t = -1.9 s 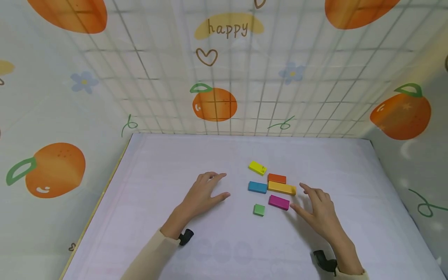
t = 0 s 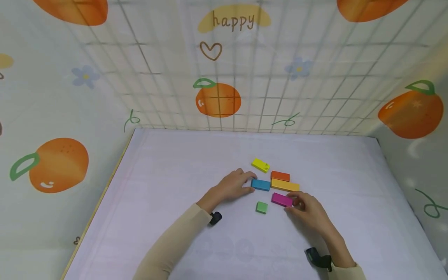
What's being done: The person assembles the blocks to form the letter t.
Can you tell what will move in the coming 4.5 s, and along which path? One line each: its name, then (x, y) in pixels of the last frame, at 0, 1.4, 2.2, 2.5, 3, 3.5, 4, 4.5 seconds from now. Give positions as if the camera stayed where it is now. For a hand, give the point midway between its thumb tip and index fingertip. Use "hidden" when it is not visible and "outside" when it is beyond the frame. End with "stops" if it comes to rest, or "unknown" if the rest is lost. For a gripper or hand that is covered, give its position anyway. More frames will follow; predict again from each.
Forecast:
blue block: (261, 184) (257, 184) (241, 183) (232, 182) (220, 182) (213, 180) stops
magenta block: (282, 200) (281, 199) (277, 195) (274, 193) (268, 192) (264, 192) (258, 189) (251, 182)
left hand: (254, 185) (250, 184) (234, 182) (225, 181) (213, 181) (206, 180) stops
right hand: (284, 201) (285, 201) (281, 197) (277, 195) (272, 194) (268, 194) (261, 191) (255, 184)

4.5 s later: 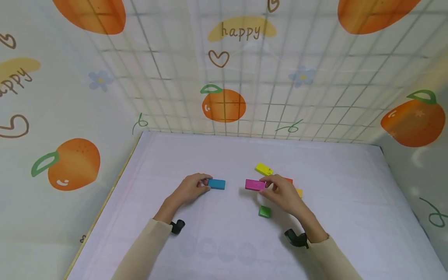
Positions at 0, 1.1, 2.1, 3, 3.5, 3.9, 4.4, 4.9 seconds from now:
magenta block: (255, 185) (238, 182) (234, 186) stops
right hand: (258, 187) (240, 183) (236, 187) (235, 187) (235, 187) (235, 187) (235, 187) (245, 183)

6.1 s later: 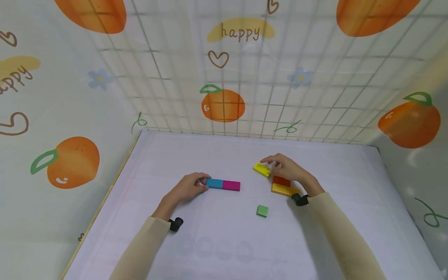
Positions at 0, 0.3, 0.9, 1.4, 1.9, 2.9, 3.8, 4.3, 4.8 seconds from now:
bright yellow block: (262, 170) (262, 170) (262, 169) (262, 168) (261, 166) (254, 165) (233, 169) (227, 170) (225, 172)
right hand: (265, 166) (264, 166) (262, 168) (261, 168) (261, 166) (253, 166) (233, 169) (227, 170) (225, 172)

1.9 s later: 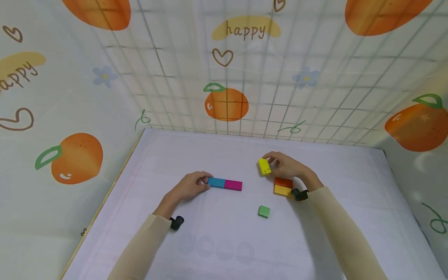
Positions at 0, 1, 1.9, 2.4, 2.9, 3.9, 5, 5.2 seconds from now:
bright yellow block: (264, 166) (257, 165) (236, 168) (230, 170) stops
right hand: (264, 166) (256, 166) (235, 169) (229, 170) stops

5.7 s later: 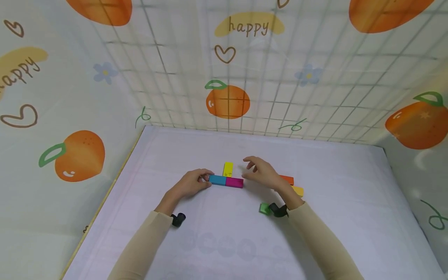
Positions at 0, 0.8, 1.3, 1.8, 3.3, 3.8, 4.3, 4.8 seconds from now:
long yellow-orange block: (298, 191) (298, 191) (298, 191) (298, 191) (280, 185) stops
right hand: (241, 168) (263, 182) (277, 190) (296, 197) (275, 188) (276, 188) (276, 187) (272, 187)

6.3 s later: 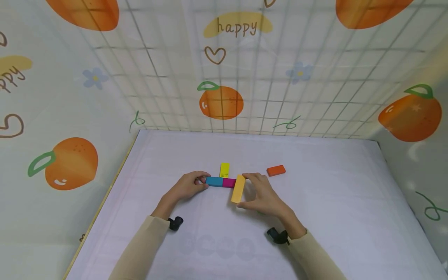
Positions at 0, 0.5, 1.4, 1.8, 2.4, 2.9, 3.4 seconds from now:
long yellow-orange block: (239, 189) (228, 192) (220, 197) stops
right hand: (237, 190) (227, 191) (220, 198) stops

